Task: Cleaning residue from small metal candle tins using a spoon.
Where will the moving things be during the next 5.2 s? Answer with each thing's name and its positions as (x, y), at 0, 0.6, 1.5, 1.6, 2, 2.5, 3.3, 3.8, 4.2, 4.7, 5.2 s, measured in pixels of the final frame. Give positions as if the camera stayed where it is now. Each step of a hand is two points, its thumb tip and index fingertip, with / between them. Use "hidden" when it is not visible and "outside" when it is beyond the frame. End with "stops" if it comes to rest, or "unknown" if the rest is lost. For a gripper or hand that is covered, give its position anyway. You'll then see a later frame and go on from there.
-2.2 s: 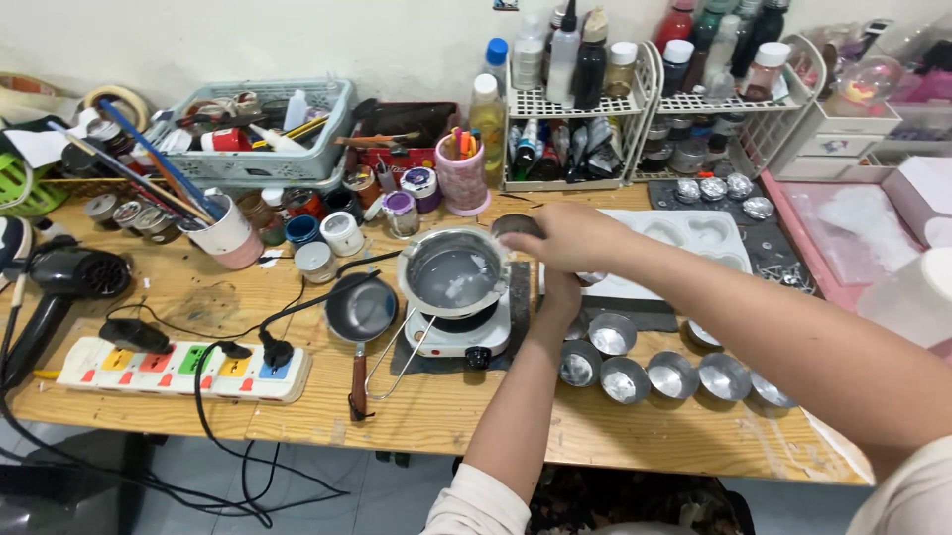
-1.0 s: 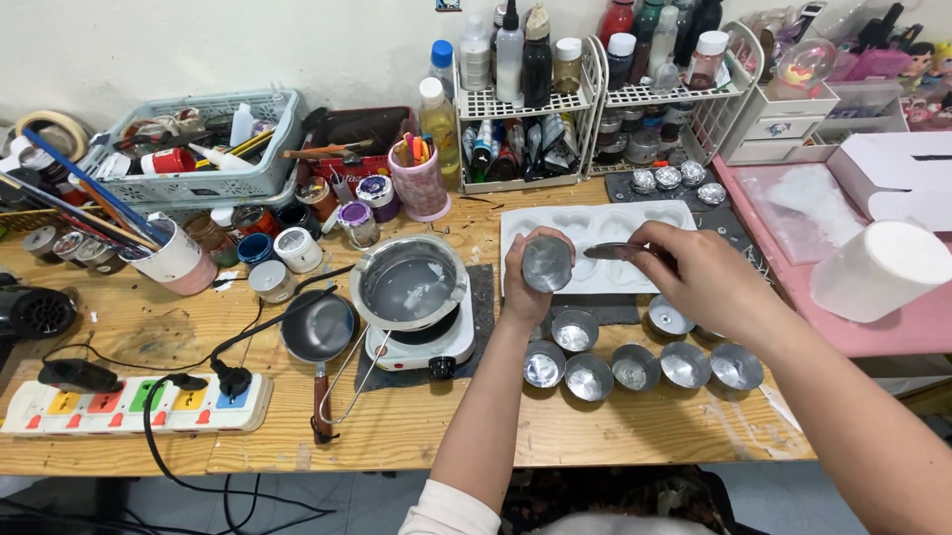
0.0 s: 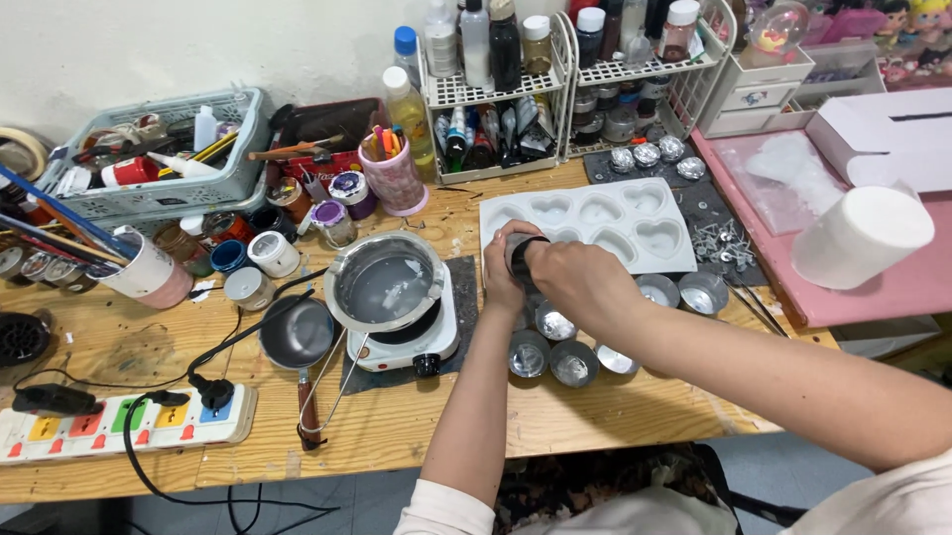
small round metal candle tin: (522, 257) (539, 257) (549, 256) (551, 256) (510, 248) (538, 220) (532, 247) (517, 243) (527, 249) stops
dark metal spoon: (528, 260) (543, 253) (556, 252) (560, 253) (516, 248) (399, 245) (551, 232) (520, 238) (531, 248) stops
left hand: (495, 232)/(535, 238) (525, 227)/(556, 240) (524, 224)/(560, 244) (524, 226)/(556, 243) (500, 230)/(529, 229) (492, 241)/(519, 233) (494, 222)/(533, 220) (486, 227)/(519, 229) (493, 229)/(526, 231) stops
right hand: (559, 266)/(559, 267) (566, 261)/(570, 254) (551, 258)/(559, 277) (551, 259)/(566, 288) (497, 252)/(530, 283) (394, 274)/(433, 240) (590, 243)/(595, 243) (551, 242)/(553, 241) (560, 246)/(559, 244) (550, 245)/(560, 246) (579, 255)/(576, 241)

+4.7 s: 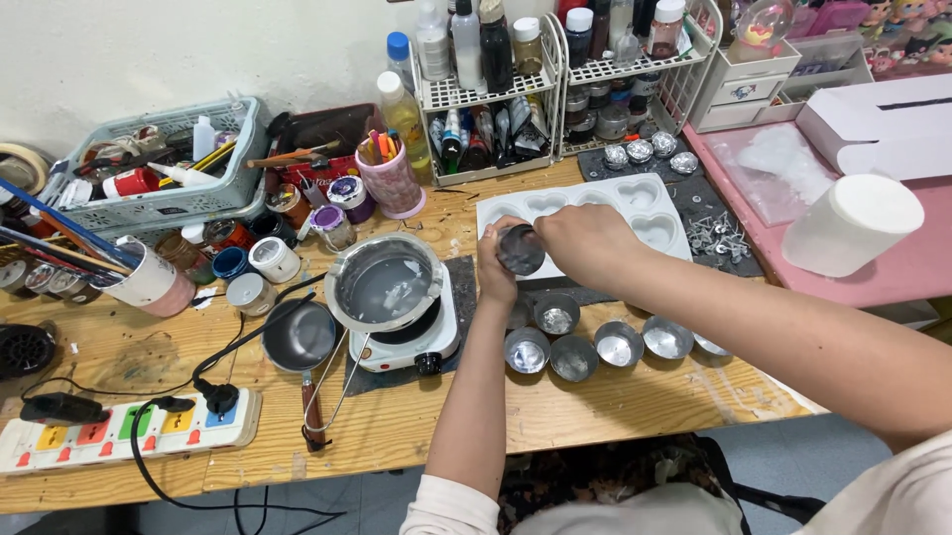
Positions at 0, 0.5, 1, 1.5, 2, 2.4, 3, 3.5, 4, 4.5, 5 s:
small round metal candle tin: (521, 250) (517, 251) (521, 247) (530, 246) (529, 237) (550, 231) (547, 220) (526, 241) (512, 238) (514, 243) (527, 246)
dark metal spoon: (527, 245) (525, 245) (530, 242) (540, 250) (529, 240) (411, 245) (407, 219) (548, 226) (514, 231) (514, 237) (531, 241)
left hand: (485, 226)/(523, 228) (484, 227)/(529, 230) (495, 229)/(528, 229) (499, 221)/(533, 230) (513, 229)/(534, 240) (521, 230)/(530, 216) (515, 232)/(528, 238) (488, 221)/(522, 217) (483, 231)/(510, 227) (486, 229)/(513, 219) (493, 231)/(527, 227)
right hand: (546, 242)/(556, 243) (574, 251)/(572, 237) (554, 260)/(552, 257) (539, 251)/(558, 281) (526, 242)/(543, 271) (420, 253)/(444, 242) (406, 248)/(431, 219) (567, 227)/(585, 231) (547, 232)/(552, 229) (547, 240)/(550, 236) (572, 235)/(572, 235)

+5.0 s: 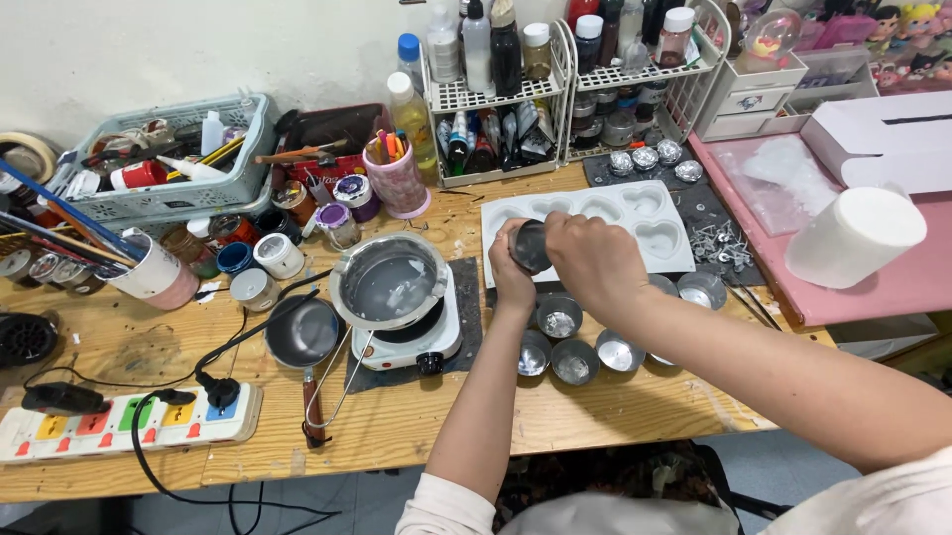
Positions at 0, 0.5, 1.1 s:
right hand: (575, 237)/(575, 237) (561, 250)/(561, 248) (560, 260)/(561, 262)

